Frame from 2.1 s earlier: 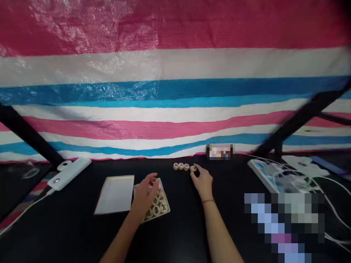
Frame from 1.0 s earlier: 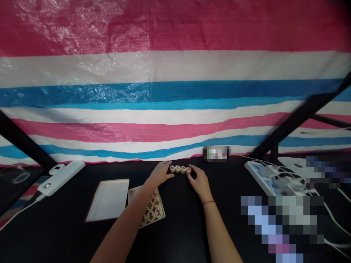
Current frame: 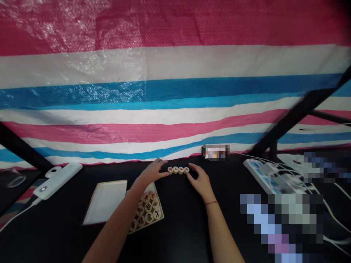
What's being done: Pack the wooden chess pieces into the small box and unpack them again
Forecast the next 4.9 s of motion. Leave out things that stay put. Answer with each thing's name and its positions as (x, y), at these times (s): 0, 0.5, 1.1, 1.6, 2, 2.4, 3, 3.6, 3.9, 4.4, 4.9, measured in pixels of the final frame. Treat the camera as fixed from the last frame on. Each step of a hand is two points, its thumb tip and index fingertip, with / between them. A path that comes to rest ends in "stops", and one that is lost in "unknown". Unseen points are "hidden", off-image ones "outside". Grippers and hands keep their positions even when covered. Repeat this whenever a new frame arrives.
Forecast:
round wooden chess piece, red character: hidden hidden hidden hidden hidden (149, 192) (169, 179) hidden hidden hidden hidden
round wooden chess piece, red character: hidden hidden hidden hidden hidden (143, 191) (138, 186) (166, 180) (169, 179) stops
left hand: (168, 173)/(169, 162) (135, 186)/(138, 187) (133, 192)/(133, 197) (133, 196)/(134, 199) (134, 193)/(135, 193) (145, 191)/(146, 187) (141, 189)/(139, 178) (148, 194)/(148, 181) (143, 192)/(144, 181) (143, 193)/(146, 184) (134, 192)/(140, 190)
right hand: (189, 172)/(188, 164) (156, 187)/(151, 184) (158, 190)/(153, 194) (160, 191)/(154, 194) (159, 189)/(154, 188) (148, 198)/(146, 189) (169, 181)/(170, 178) (166, 182)/(164, 178) (170, 180)/(170, 177) (170, 179)/(171, 178) (168, 181)/(167, 177)

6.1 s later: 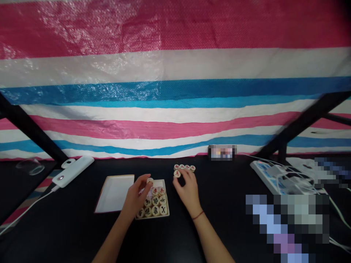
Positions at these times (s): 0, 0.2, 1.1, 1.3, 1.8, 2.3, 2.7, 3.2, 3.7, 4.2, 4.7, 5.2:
round wooden chess piece, red character: (177, 174) (187, 175) (183, 176) hidden hidden hidden hidden hidden hidden hidden hidden hidden
round wooden chess piece, red character: (150, 180) (147, 180) (158, 188) (182, 172) stops
round wooden chess piece, red character: hidden hidden hidden hidden hidden hidden hidden hidden (159, 188) (194, 171) (196, 175) (189, 176)
round wooden chess piece, red character: hidden hidden hidden hidden hidden hidden hidden hidden (153, 187) (146, 180) (148, 181) (150, 185)
left hand: (151, 183)/(151, 178) (149, 183)/(150, 177) (154, 193)/(161, 179) (156, 191)/(159, 179) (153, 189)/(158, 182) (153, 189)/(157, 183) (158, 190)/(160, 189) (155, 192)/(156, 192) (155, 187)/(155, 183) (151, 183)/(149, 177) (151, 183)/(149, 177) (155, 187)/(153, 181)
right hand: (178, 177)/(176, 170) (187, 176)/(187, 174) (158, 192)/(156, 188) (182, 175)/(182, 172) (184, 177)/(183, 175) (185, 175)/(185, 170) (161, 184)/(157, 186) (161, 184)/(158, 188) (158, 193)/(154, 184) (192, 173)/(193, 167) (196, 177)/(197, 174) (189, 175)/(189, 172)

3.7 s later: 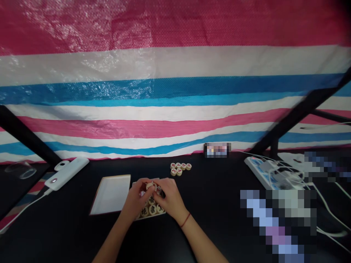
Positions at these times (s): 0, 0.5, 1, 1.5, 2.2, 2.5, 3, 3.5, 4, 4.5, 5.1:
round wooden chess piece, red character: (155, 187) (190, 169) (192, 173) (185, 173) hidden hidden hidden hidden hidden hidden hidden
round wooden chess piece, red character: (149, 186) (142, 180) (144, 181) (146, 184) (178, 171) (186, 173) stops
left hand: (151, 186)/(151, 182) (147, 183)/(146, 176) (147, 182)/(145, 177) (151, 186)/(149, 180) (154, 191)/(156, 178) (151, 189)/(155, 180) (151, 190)/(155, 181) (152, 190)/(156, 181) (157, 191)/(159, 188) (156, 186)/(157, 182) (158, 190)/(161, 181)
right hand: (154, 192)/(150, 183) (188, 171)/(189, 165) (192, 175)/(193, 172) (186, 173)/(185, 170) (179, 175)/(177, 171) (188, 175)/(187, 169) (186, 176)/(185, 172) (185, 175)/(185, 172) (160, 183)/(158, 182) (162, 186)/(156, 183) (159, 192)/(156, 183)

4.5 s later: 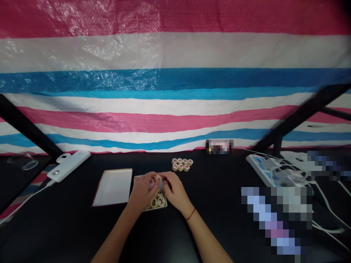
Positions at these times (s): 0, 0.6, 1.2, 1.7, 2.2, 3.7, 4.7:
round wooden chess piece, red character: (158, 178) (161, 180) (193, 171) (192, 170) (192, 169) hidden hidden
round wooden chess piece, red character: hidden hidden (145, 173) (148, 174) (159, 181) (192, 167) (192, 167)
left hand: (157, 180)/(158, 176) (159, 184)/(163, 176) (148, 176)/(147, 169) (150, 176)/(149, 169) (157, 186)/(162, 175) (152, 182)/(156, 180) (142, 184)/(144, 185)
right hand: (163, 181)/(157, 177) (160, 186)/(158, 177) (193, 174)/(192, 171) (192, 172)/(192, 172) (161, 185)/(159, 180) (191, 170)/(193, 169) (158, 180)/(157, 188)

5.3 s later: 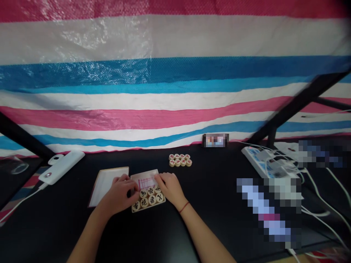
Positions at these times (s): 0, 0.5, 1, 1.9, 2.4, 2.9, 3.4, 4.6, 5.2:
round wooden chess piece, black character: hidden (157, 179) (174, 170) (172, 173) hidden hidden hidden hidden hidden
round wooden chess piece, black character: hidden (137, 180) (142, 169) (157, 180) (173, 171) stops
left hand: (137, 192)/(138, 194) (140, 181)/(140, 178) (144, 169)/(143, 165) (154, 185)/(159, 173) (149, 180)/(153, 178) (148, 180)/(152, 179) (148, 180)/(152, 179) (146, 190)/(143, 193) (150, 183)/(151, 179)
right hand: (156, 175)/(157, 185) (155, 181)/(153, 172) (174, 172)/(171, 166) (160, 182)/(158, 177) (174, 173)/(173, 169) (174, 173)/(174, 171) (173, 171)/(175, 172) (159, 177)/(158, 187) (151, 191)/(152, 180)

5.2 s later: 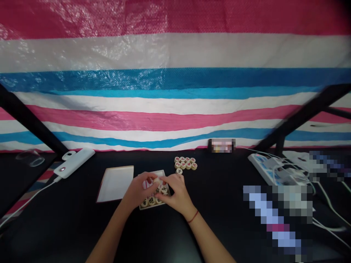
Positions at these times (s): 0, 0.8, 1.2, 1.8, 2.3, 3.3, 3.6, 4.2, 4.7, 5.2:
round wooden chess piece, black character: (162, 187) (186, 173) (185, 173) hidden hidden hidden hidden hidden hidden hidden
round wooden chess piece, black character: (156, 181) (147, 171) (162, 184) (187, 171) stops
left hand: (156, 182)/(158, 179) (152, 174)/(149, 166) (161, 187)/(166, 176) (157, 182)/(157, 166) (156, 182)/(161, 178) (158, 188)/(158, 190) (157, 189)/(160, 188) (156, 187)/(156, 191) (157, 188)/(158, 190) (158, 180)/(161, 177)
right hand: (157, 191)/(158, 180) (187, 175)/(187, 175) (164, 185)/(165, 181) (188, 175)/(188, 172) (185, 175)/(186, 173) (164, 179)/(162, 187) (164, 179)/(163, 188) (165, 179)/(163, 187) (164, 178)/(162, 186) (163, 187)/(159, 177)

